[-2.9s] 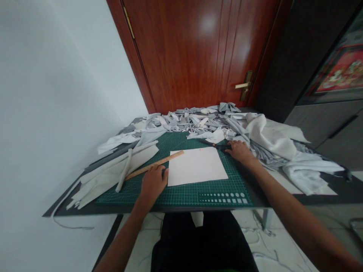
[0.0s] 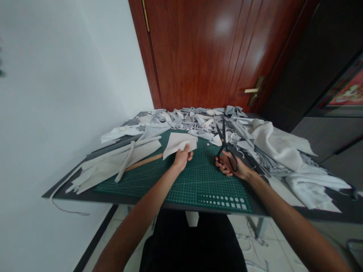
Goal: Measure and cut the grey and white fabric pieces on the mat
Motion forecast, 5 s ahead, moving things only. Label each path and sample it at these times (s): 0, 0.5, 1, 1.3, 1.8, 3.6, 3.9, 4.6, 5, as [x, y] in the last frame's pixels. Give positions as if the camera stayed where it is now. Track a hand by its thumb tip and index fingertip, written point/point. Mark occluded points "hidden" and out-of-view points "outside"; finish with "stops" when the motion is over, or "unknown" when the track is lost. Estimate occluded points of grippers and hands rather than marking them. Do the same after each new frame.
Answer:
white rectangular fabric piece: [180, 144] [186, 150] [187, 153] [187, 153] [187, 155] [189, 161] stops
large black scissors: [225, 146] [226, 162] [233, 204] [231, 203] [226, 190] [227, 195] [227, 195] [227, 199] [228, 200]
left hand: [191, 144]/[192, 149] [200, 160]/[203, 168] [202, 169]/[203, 167] [202, 168]/[202, 167] [204, 169]/[203, 170] [208, 177]/[208, 178] stops
right hand: [221, 151]/[218, 161] [231, 169]/[229, 187] [239, 217]/[236, 243] [241, 221]/[232, 243] [230, 201]/[231, 224] [232, 208]/[233, 229] [234, 207]/[234, 229] [233, 210]/[224, 226] [228, 208]/[220, 227]

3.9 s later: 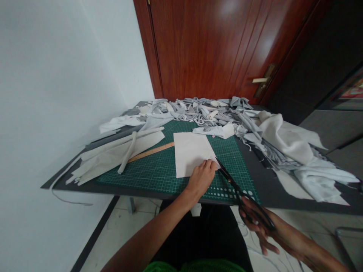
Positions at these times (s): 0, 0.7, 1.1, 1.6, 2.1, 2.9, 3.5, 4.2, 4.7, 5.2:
right hand: [246, 200]/[243, 220] [243, 202]/[231, 217] [236, 199]/[226, 217] [242, 200]/[236, 222] [243, 203]/[243, 223] [237, 205]/[241, 227] [237, 207]/[240, 229] [240, 205]/[244, 229] stops

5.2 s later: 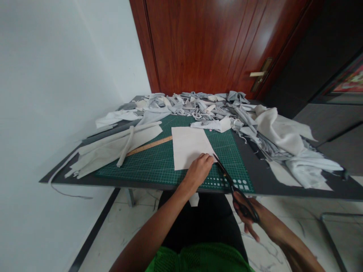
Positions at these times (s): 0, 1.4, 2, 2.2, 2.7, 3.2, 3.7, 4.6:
left hand: [211, 162]/[212, 165] [213, 168]/[214, 171] stops
right hand: [234, 193]/[238, 215] [235, 192]/[238, 213] [231, 191]/[233, 211] [231, 192]/[232, 211] [231, 191]/[233, 213] stops

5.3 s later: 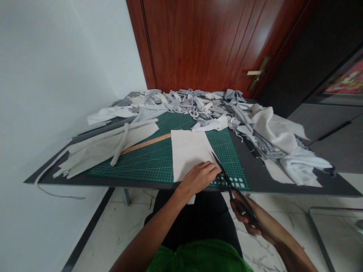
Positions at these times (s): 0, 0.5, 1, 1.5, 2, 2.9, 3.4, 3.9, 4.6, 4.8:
white rectangular fabric piece: [192, 153] [192, 153] [192, 153] [193, 153] [192, 153] [193, 153] [194, 154] [195, 161] stops
left hand: [215, 174]/[216, 175] [214, 174]/[214, 177] [214, 174]/[214, 176] [215, 174]/[215, 175] [215, 174]/[215, 175] [215, 175]/[215, 176] [216, 176]/[217, 177] [221, 183]/[222, 183] [218, 187]/[223, 187] [218, 186]/[225, 187]

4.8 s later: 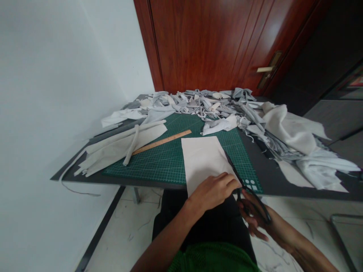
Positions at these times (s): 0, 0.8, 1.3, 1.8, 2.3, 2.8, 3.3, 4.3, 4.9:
white rectangular fabric piece: [206, 162] [206, 163] [205, 164] [205, 164] [205, 164] [206, 164] [207, 165] [209, 170] [208, 171]
left hand: [229, 187]/[236, 188] [229, 190]/[235, 191] [229, 191]/[234, 192] [229, 191]/[233, 193] [230, 192]/[234, 194] [230, 191]/[236, 193] [231, 191]/[238, 191] [231, 193]/[236, 195] [228, 193]/[234, 196]
right hand: [243, 193]/[242, 212] [240, 195]/[241, 216] [244, 195]/[247, 216] [244, 195]/[245, 216] [244, 195]/[247, 218] [243, 194]/[241, 212] [245, 191]/[245, 215] [242, 185]/[241, 210] [242, 186]/[239, 210]

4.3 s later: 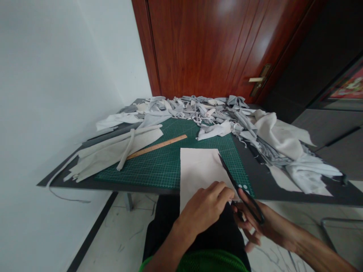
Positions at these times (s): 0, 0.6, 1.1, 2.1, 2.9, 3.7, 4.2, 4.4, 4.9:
white rectangular fabric piece: [203, 175] [202, 176] [203, 178] [202, 178] [202, 178] [203, 179] [204, 184] [205, 188] [206, 189]
large black scissors: [235, 185] [235, 186] [233, 186] [234, 186] [234, 187] [234, 185] [233, 180] stops
left hand: [224, 199]/[229, 201] [222, 198]/[227, 201] [229, 204]/[232, 204] [229, 206]/[231, 206] [229, 207]/[231, 206] [229, 207]/[233, 206] [236, 217]/[234, 214] [243, 226]/[239, 220] [246, 227]/[241, 223]
right hand: [235, 190]/[234, 216] [235, 191]/[232, 215] [230, 193]/[229, 214] [235, 203]/[239, 221] [239, 197]/[240, 218] [235, 191]/[242, 216] [233, 185]/[236, 213] [232, 185]/[237, 212] [233, 190]/[231, 208]

